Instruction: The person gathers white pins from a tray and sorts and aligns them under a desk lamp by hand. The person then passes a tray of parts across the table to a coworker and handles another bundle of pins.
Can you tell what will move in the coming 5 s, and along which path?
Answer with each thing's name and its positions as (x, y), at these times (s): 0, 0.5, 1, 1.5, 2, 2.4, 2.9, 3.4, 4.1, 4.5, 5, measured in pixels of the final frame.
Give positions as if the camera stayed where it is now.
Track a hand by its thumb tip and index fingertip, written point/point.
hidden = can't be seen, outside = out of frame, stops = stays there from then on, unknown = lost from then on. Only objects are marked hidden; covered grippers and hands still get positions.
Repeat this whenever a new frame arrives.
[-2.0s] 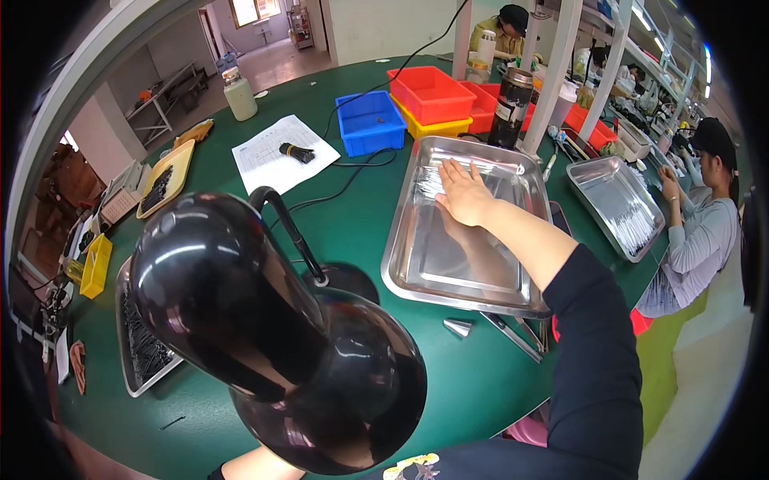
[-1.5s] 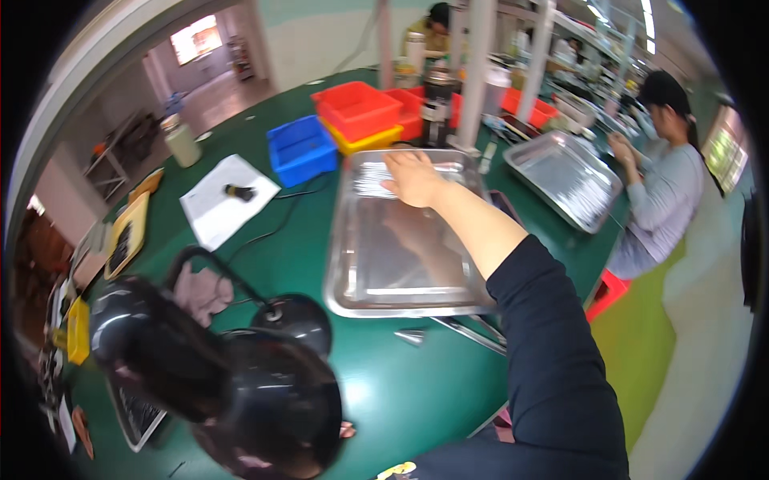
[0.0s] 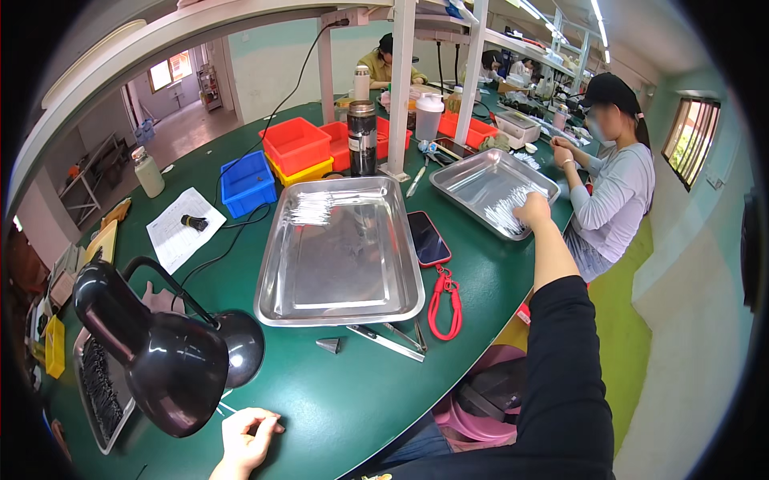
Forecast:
bundle of white pins: (514, 208) (360, 326) (230, 406) (213, 428) (286, 447) (271, 432) hidden hidden (244, 437) (253, 445) (261, 450)
few loose white pins: (225, 406) (225, 406) (225, 406) (225, 406) (212, 394) (198, 390) hidden hidden hidden hidden hidden
left hand: (271, 417)/(276, 419) (273, 419)/(264, 400) (249, 400)/(248, 382) (246, 417)/(243, 409) (310, 444)/(301, 434) (298, 437)/(289, 425) (289, 432)/(279, 413) (270, 428)/(271, 423) (266, 426)/(272, 427) (265, 434)/(262, 421) (267, 438)/(262, 417)
right hand: (519, 210)/(528, 202) (360, 339)/(348, 319) (250, 430)/(230, 406) (251, 388)/(237, 365) (231, 394)/(230, 384) (223, 392)/(218, 384) (269, 473)/(227, 449) (247, 421)/(260, 414) (261, 409)/(241, 380) (258, 406)/(238, 361) (264, 410)/(237, 355)

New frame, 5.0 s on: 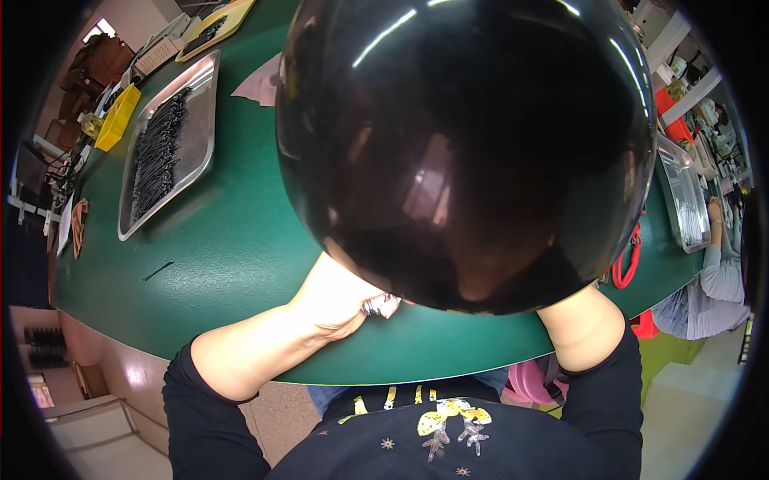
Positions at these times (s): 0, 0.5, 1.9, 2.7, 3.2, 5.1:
left hand: (392, 288)/(399, 254) (396, 290)/(402, 261) (397, 271)/(411, 277) (412, 303)/(412, 298) (402, 272)/(415, 267) (396, 309)/(402, 279)
right hand: (434, 250)/(440, 155) (455, 269)/(431, 210) (432, 259)/(423, 256) (443, 251)/(433, 244) (440, 259)/(430, 231) (452, 265)/(428, 210)

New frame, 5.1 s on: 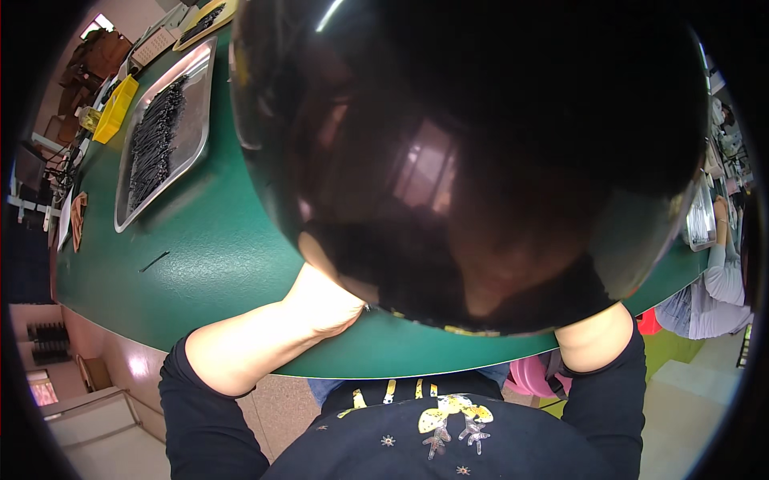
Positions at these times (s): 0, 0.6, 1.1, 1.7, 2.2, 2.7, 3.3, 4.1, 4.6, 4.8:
left hand: (395, 301)/(402, 269) (396, 300)/(402, 263) (390, 296)/(403, 273) (401, 279)/(412, 271) (398, 283)/(407, 254) (403, 287)/(403, 290) (398, 280)/(412, 262) (396, 286)/(415, 255) (386, 250)/(404, 249) (384, 249)/(400, 244)
right hand: (454, 257)/(429, 198) (445, 257)/(440, 243) (441, 254)/(434, 239) (430, 256)/(423, 249) (438, 245)/(427, 209) (447, 256)/(444, 253) (428, 249)/(429, 251) (467, 238)/(458, 246) (445, 244)/(431, 261) (441, 241)/(428, 254)

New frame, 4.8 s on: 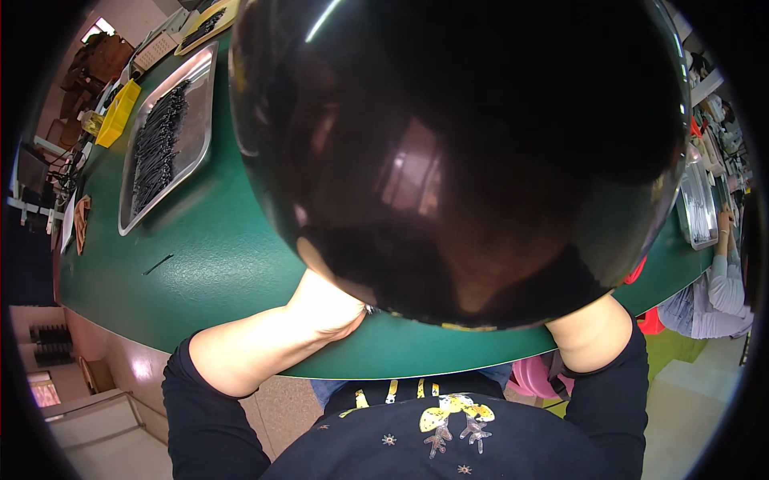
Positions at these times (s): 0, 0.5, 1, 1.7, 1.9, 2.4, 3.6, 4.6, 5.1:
bundle of white pins: hidden hidden hidden (377, 315) (375, 314) (376, 310) (376, 302) (387, 309) (392, 310)
left hand: (386, 252)/(402, 247) (394, 257)/(406, 254) (380, 249)/(397, 250) (392, 283)/(414, 288) (389, 278)/(416, 280) (396, 297)/(407, 258) (384, 267)/(404, 266) (400, 287)/(419, 276) (388, 275)/(422, 285)
right hand: (441, 244)/(429, 257) (435, 239)/(420, 252) (430, 242)/(424, 252) (442, 256)/(432, 262) (454, 263)/(438, 271) (441, 256)/(447, 261) (454, 215)/(478, 226) (439, 245)/(437, 260) (445, 249)/(438, 264)

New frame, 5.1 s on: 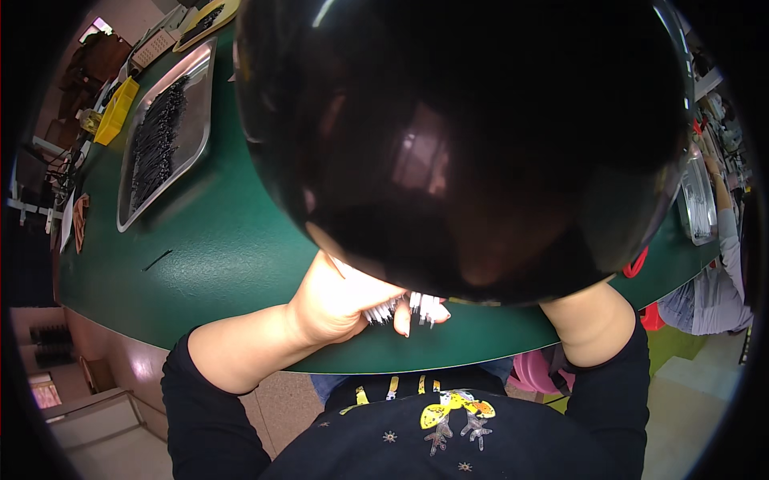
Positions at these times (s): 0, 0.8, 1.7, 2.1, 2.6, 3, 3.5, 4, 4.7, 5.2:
bundle of white pins: (394, 302) (383, 301) (380, 297) (380, 295) (385, 293) (378, 280) (378, 280) (379, 283) (381, 289) (373, 280)
left hand: (389, 267)/(425, 278) (406, 258)/(425, 257) (394, 257)/(420, 260) (408, 260)/(424, 259) (403, 265)/(419, 263) (409, 271)/(422, 274) (406, 269)/(423, 263) (403, 267)/(424, 262) (406, 258)/(426, 248) (403, 262)/(425, 264)
right hand: (448, 239)/(441, 255) (430, 233)/(419, 238) (435, 234)/(422, 243) (437, 233)/(426, 244) (433, 233)/(423, 243) (431, 232)/(424, 243) (441, 230)/(436, 255) (446, 239)/(428, 253) (434, 238)/(422, 250) (432, 233)/(419, 242)

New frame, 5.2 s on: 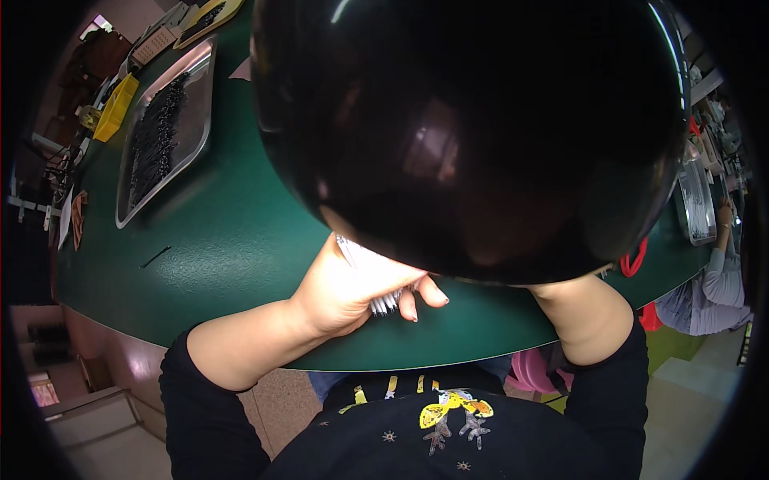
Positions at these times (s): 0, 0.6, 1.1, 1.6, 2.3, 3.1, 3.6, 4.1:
bundle of white pins: (373, 276) (370, 270) (409, 286) (387, 241) (377, 275) (385, 287) stops
left hand: (402, 258)/(425, 260) (414, 267)/(426, 272) (432, 285)/(430, 284) (427, 245)/(438, 254) (409, 266)/(408, 283) (405, 277)/(402, 290) (413, 276)/(415, 279) (408, 273)/(412, 277)
right hand: (432, 229)/(419, 238) (442, 220)/(421, 235) (509, 117)/(520, 123) (495, 119)/(501, 106) (446, 252)/(450, 161) (460, 250)/(457, 186) (446, 231)/(459, 141) (463, 218)/(466, 208)

